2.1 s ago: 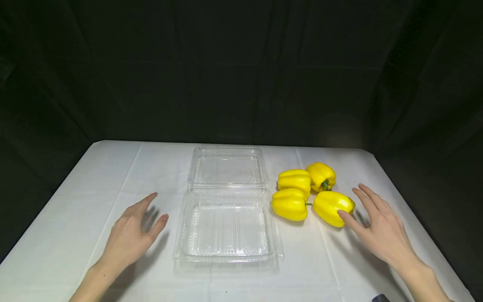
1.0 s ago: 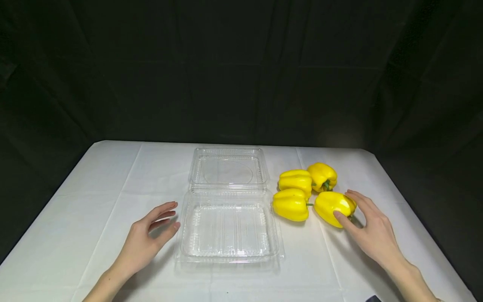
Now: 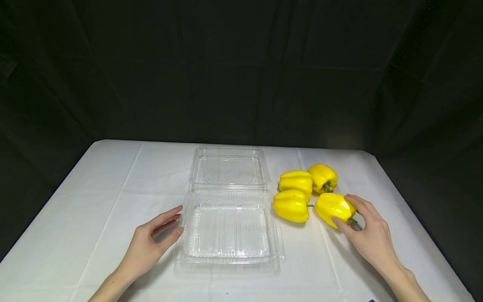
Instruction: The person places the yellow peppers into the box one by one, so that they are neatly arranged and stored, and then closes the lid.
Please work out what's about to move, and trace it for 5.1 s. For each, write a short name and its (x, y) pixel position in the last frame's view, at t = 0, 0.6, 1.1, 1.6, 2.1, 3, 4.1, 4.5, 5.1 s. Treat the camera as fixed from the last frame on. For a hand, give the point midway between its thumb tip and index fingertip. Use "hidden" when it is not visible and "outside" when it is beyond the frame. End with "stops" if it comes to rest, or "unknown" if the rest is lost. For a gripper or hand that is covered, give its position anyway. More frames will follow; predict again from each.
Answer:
yellow bell pepper: (334, 210) (336, 209) (340, 206) (342, 203) (340, 201) (332, 200) (317, 199) (310, 199) (303, 198)
right hand: (343, 205) (345, 204) (348, 201) (350, 197) (350, 196) (340, 195) (328, 196) (322, 197) (315, 196)

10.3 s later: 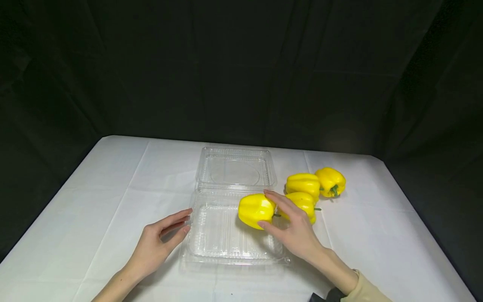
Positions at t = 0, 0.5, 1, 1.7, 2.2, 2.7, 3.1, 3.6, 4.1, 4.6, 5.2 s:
right hand: (270, 205) (268, 207) (267, 209) (268, 209) (269, 209) (271, 210) (273, 210) (273, 208) (275, 207) (279, 204) (286, 199)

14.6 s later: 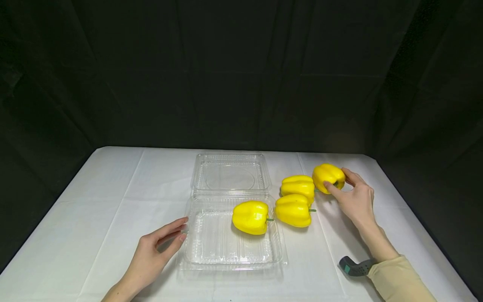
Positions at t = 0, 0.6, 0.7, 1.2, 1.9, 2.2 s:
yellow bell pepper: (328, 179) (328, 175) (328, 175) (326, 172) (312, 174) hidden
right hand: (339, 173) (339, 171) (339, 170) (337, 168) (327, 170) unknown

